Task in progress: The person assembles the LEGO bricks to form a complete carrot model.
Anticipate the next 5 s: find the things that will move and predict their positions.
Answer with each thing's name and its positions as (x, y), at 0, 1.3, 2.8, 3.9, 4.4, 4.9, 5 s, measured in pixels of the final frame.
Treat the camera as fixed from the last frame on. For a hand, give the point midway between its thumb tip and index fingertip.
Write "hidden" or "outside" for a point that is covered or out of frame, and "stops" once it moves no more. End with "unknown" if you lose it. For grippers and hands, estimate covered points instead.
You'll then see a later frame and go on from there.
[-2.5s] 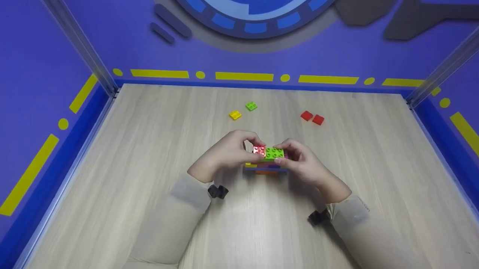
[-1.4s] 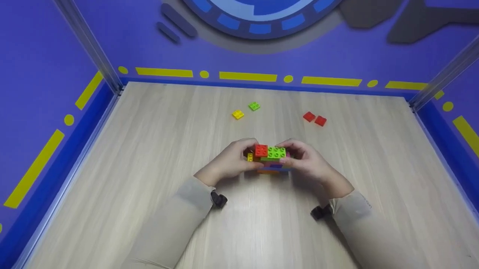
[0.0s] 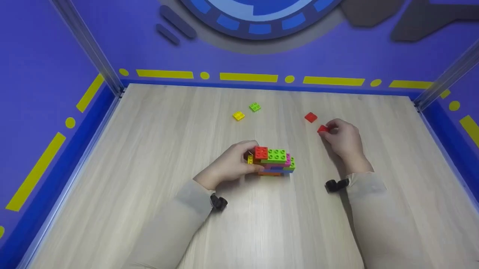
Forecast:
red square LEGO piece: (323, 129) (292, 146) (286, 153) stops
left hand: (266, 167) (266, 167) (265, 166) (246, 118) (239, 114) (241, 120) (242, 120)
right hand: (325, 133) (292, 150) (284, 157) (282, 165) stops

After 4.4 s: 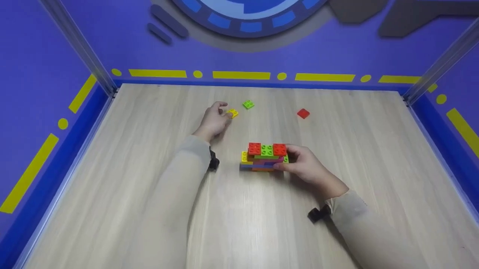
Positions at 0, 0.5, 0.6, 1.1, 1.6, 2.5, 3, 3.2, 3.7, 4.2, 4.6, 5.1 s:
yellow square LEGO piece: (233, 114) (233, 112) (233, 113) (241, 113) (250, 119) (267, 141) (268, 146) stops
left hand: (233, 112) (235, 117) (235, 118) (244, 118) (252, 124) (270, 146) (271, 152) (271, 153) (272, 152) (272, 154) (272, 154) (258, 120)

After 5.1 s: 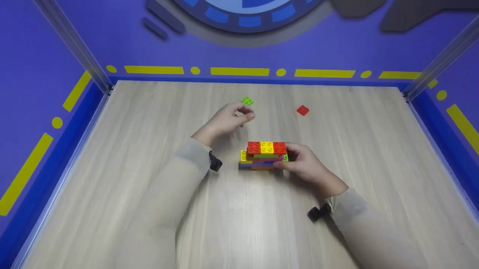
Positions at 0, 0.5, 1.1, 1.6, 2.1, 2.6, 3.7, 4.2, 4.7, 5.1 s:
lime green square LEGO piece: (247, 101) (247, 101) (248, 101) (247, 105) (252, 113) (246, 122) (246, 143) stops
left hand: (257, 117) (250, 108) (251, 106) (248, 108) (255, 118) (251, 128) (254, 150) (256, 152) (257, 149) (257, 154)

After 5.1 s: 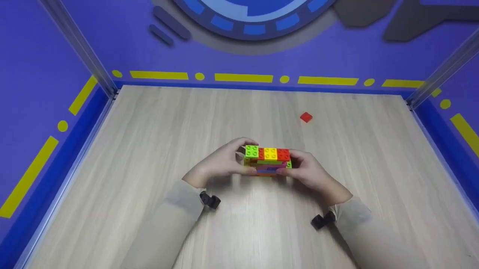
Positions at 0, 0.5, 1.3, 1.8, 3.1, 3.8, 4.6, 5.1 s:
red square LEGO piece: (306, 117) (306, 117) (306, 117) (305, 117) (300, 137) (293, 149) (289, 152) (290, 152)
right hand: (278, 165) (284, 163) (307, 119) (308, 121) (300, 141) (293, 154) (288, 156) (285, 156)

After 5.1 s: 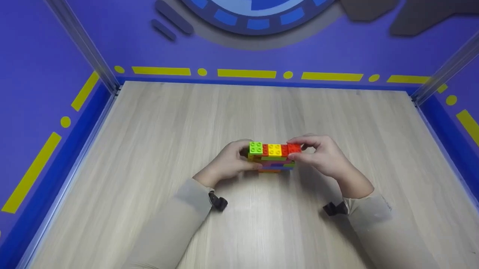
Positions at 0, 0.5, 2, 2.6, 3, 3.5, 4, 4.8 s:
multicolored LEGO carrot model: (272, 159) (273, 158) (272, 146) (272, 138) (267, 136) stops
red square LEGO piece: (265, 149) (265, 149) (263, 130) (261, 122) (257, 120) (257, 122) stops
red square LEGO piece: (284, 150) (285, 150) (285, 131) (282, 122) (277, 121) (276, 122) stops
yellow square LEGO piece: (275, 149) (275, 149) (274, 129) (272, 121) (267, 119) (266, 121) stops
lime green square LEGO piece: (256, 147) (256, 148) (257, 125) (256, 118) (251, 117) (251, 120) stops
red square LEGO piece: (294, 148) (294, 149) (292, 128) (287, 119) (282, 118) (280, 120) stops
left hand: (266, 161) (266, 161) (253, 148) (254, 144) (251, 142) stops
right hand: (289, 153) (290, 152) (295, 152) (294, 144) (290, 142) stops

